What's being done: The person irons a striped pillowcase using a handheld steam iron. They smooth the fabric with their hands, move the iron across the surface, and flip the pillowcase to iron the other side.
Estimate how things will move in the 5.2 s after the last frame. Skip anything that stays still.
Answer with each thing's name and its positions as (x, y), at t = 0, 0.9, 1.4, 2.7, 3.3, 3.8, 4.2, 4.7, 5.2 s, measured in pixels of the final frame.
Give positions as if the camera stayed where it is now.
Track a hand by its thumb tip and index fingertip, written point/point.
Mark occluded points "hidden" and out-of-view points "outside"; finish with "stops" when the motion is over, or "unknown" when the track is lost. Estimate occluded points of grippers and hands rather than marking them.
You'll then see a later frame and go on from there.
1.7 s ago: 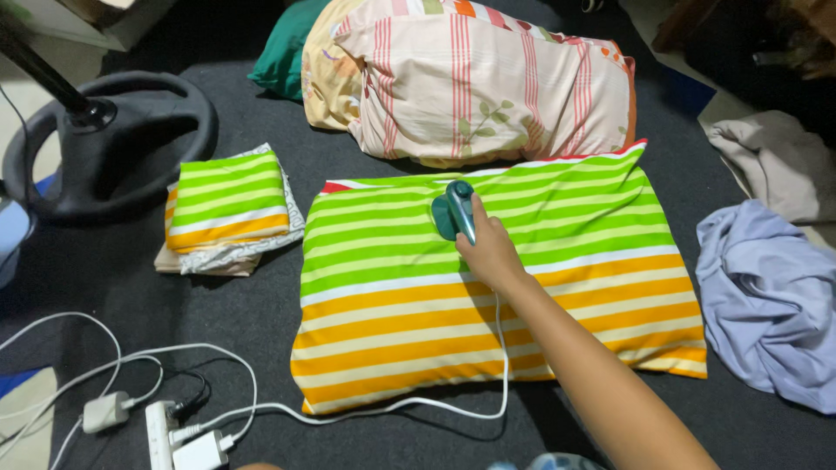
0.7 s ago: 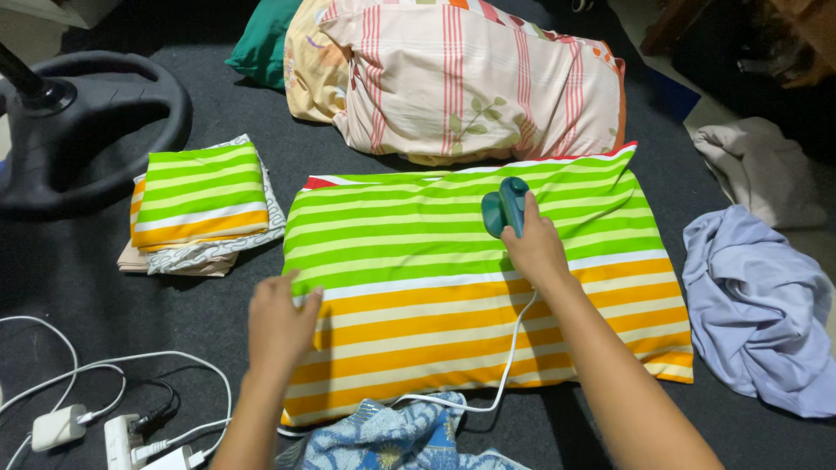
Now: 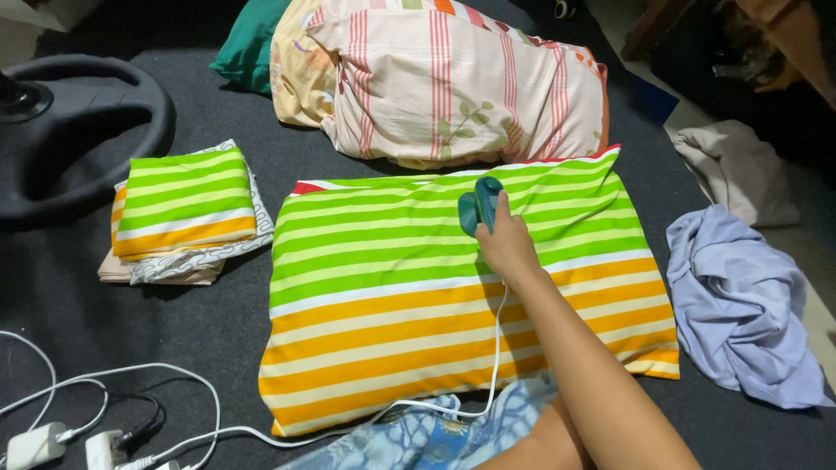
teal handheld steam iron: (482, 206) (435, 206) (403, 187) (387, 227) (450, 236) (382, 241) (443, 251) (424, 277) (515, 258)
left hand: (555, 445)/(559, 440) (300, 275)/(287, 265) (294, 277)/(289, 267) (284, 277)/(267, 249) (286, 274)/(277, 248) (280, 277)/(279, 251) (280, 277)/(279, 250) (286, 278)/(278, 246) (388, 307)/(378, 265)
right hand: (477, 230)/(501, 192) (437, 230)/(461, 190) (404, 209)/(426, 167) (406, 249)/(408, 199) (463, 262)/(478, 214) (395, 272)/(409, 219) (440, 280)/(466, 231) (431, 312)/(448, 256) (510, 287)/(545, 246)

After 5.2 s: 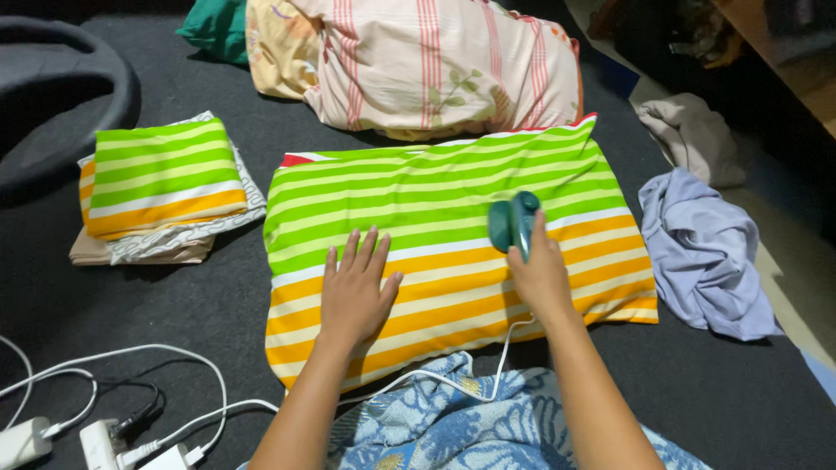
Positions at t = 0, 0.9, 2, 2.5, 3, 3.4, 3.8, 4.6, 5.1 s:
teal handheld steam iron: (516, 223) (604, 214) (615, 242) (627, 278) (645, 266) (611, 221) (574, 186) (511, 174) (415, 184)
left hand: (399, 275)/(386, 235) (395, 272)/(383, 232) (392, 273)/(379, 232) (392, 271)/(380, 231) (391, 272)/(379, 232) (392, 273)/(379, 233) (391, 272)/(379, 233) (352, 258)/(327, 224) (324, 248)/(296, 225)
right hand: (513, 250)/(544, 211) (585, 238)/(634, 209) (593, 260)/(649, 244) (602, 288)/(662, 290) (626, 272)/(678, 280) (603, 240)/(646, 216) (570, 206)/(610, 178) (497, 194)/(532, 161) (418, 198)/(436, 158)

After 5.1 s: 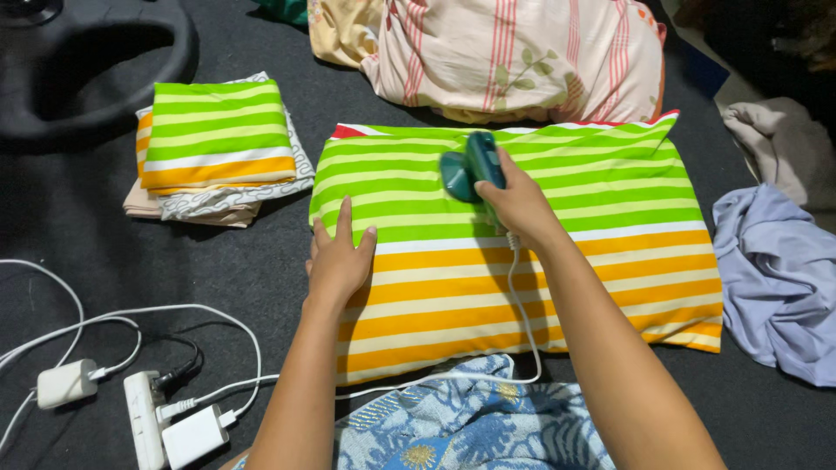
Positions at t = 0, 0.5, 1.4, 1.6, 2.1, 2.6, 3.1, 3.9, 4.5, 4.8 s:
teal handheld steam iron: (474, 170) (313, 166) (260, 234) (266, 247) stops
pillow in green and orange striped pillowcase: (516, 242) (516, 242) (516, 242) (516, 242) (554, 228) (606, 135) (545, 276) (537, 256) stops
blue floral towel: (464, 420) (464, 420) (464, 420) (464, 420) (464, 420) (464, 420) (464, 420) (467, 430) outside outside
left hand: (373, 227)/(345, 200) (333, 211)/(348, 218) (230, 257)/(219, 265) (375, 298)/(363, 267) (496, 251)/(500, 242) outside (491, 229)/(477, 186) (485, 414)/(453, 391) (187, 446)/(174, 433) (133, 443)/(106, 429)
right hand: (477, 185)/(498, 145) (336, 184)/(343, 166) (593, 321)/(591, 282) (613, 347)/(590, 289) (681, 249)/(679, 233) (810, 32)/(803, 6) (597, 243)/(616, 211) (627, 275)/(645, 246) (604, 219)/(608, 190) (534, 263)/(534, 239)

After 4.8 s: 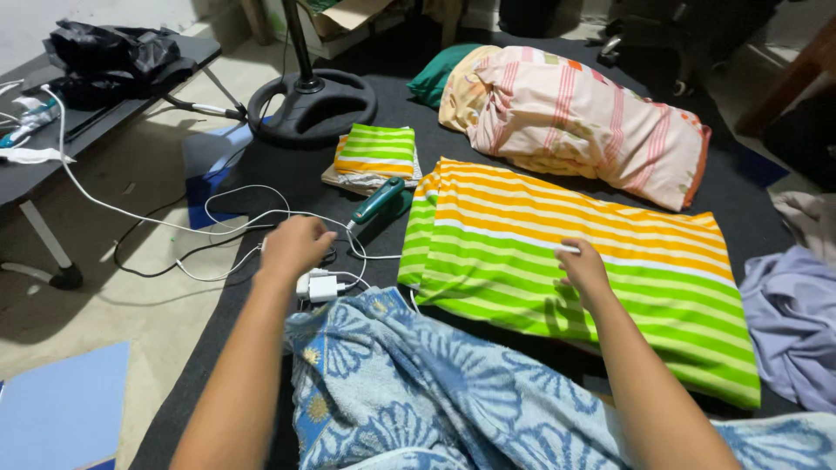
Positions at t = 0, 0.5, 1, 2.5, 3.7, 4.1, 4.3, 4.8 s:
teal handheld steam iron: (381, 204) (383, 195) (385, 169) (489, 189) (617, 160) (556, 183) (491, 209) (480, 213)
left hand: (334, 239)/(324, 237) (381, 216)/(365, 193) (387, 192)/(364, 178) (399, 225)/(401, 232) (397, 222)/(378, 193) (372, 197)/(351, 163) (411, 235)/(378, 215) (412, 230)/(405, 220)
right hand: (557, 253)/(563, 243) (551, 291)/(562, 280) (544, 287)/(561, 279) (478, 192)/(480, 191) (611, 154)/(592, 160) (555, 180)/(548, 187) (485, 214)/(490, 217) (470, 213)/(480, 221)

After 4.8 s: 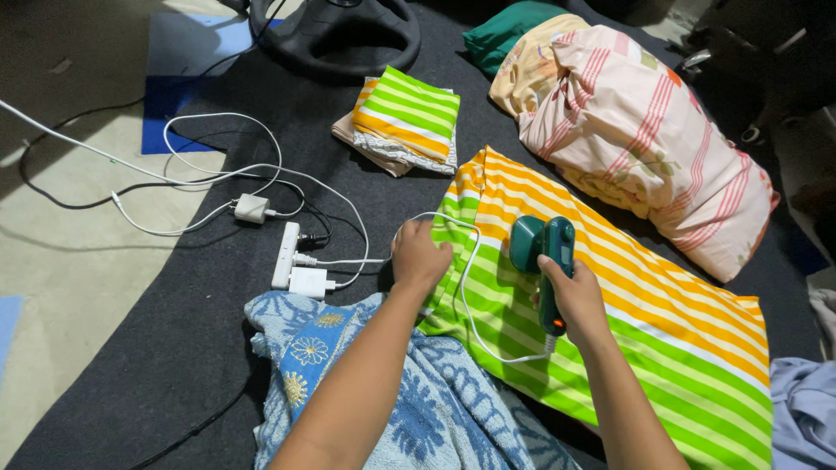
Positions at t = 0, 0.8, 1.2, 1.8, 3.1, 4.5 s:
teal handheld steam iron: (549, 258) (482, 240) (510, 222) (487, 241) (497, 248) (505, 208)
pillow in green and orange striped pillowcase: (601, 307) (601, 307) (599, 298) (588, 294) stops
left hand: (453, 248)/(445, 231) (440, 280)/(417, 270) (450, 253)/(433, 244) (430, 235)/(434, 245) (408, 221)/(413, 238) (457, 244)/(448, 239)
right hand: (541, 258)/(545, 267) (479, 256)/(504, 256) (500, 225)/(522, 233) (482, 249)/(500, 254) (493, 266)/(514, 257) (496, 219)/(519, 224)

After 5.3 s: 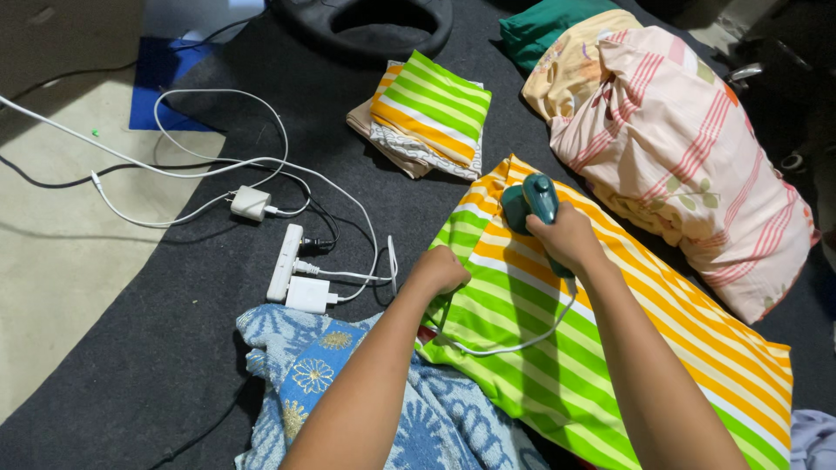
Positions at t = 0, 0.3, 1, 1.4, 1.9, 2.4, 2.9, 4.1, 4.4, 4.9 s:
teal handheld steam iron: (536, 209) (524, 248) (507, 196) (606, 230) (540, 230) (585, 260) (579, 287) (613, 349) (508, 293) (611, 356)
pillow in green and orange striped pillowcase: (614, 326) (604, 330) (608, 327) (599, 330) (607, 337) (608, 334) (609, 342) (605, 345) (617, 352) (609, 351)
left hand: (465, 278)/(456, 274) (465, 289)/(454, 287) (462, 297)/(454, 295) (457, 282)/(449, 288) (457, 279)/(450, 287) (454, 276)/(452, 275) (455, 277)/(452, 275) (453, 273)/(450, 267) (452, 272)/(449, 268) (460, 276)/(459, 251)
right hand: (530, 219)/(549, 225) (523, 257)/(539, 257) (509, 198)/(530, 204) (595, 220)/(597, 244) (537, 231)/(545, 250) (577, 258)/(575, 280) (566, 290)/(583, 310) (598, 348)/(608, 368) (497, 310)/(523, 318) (604, 358)/(599, 371)

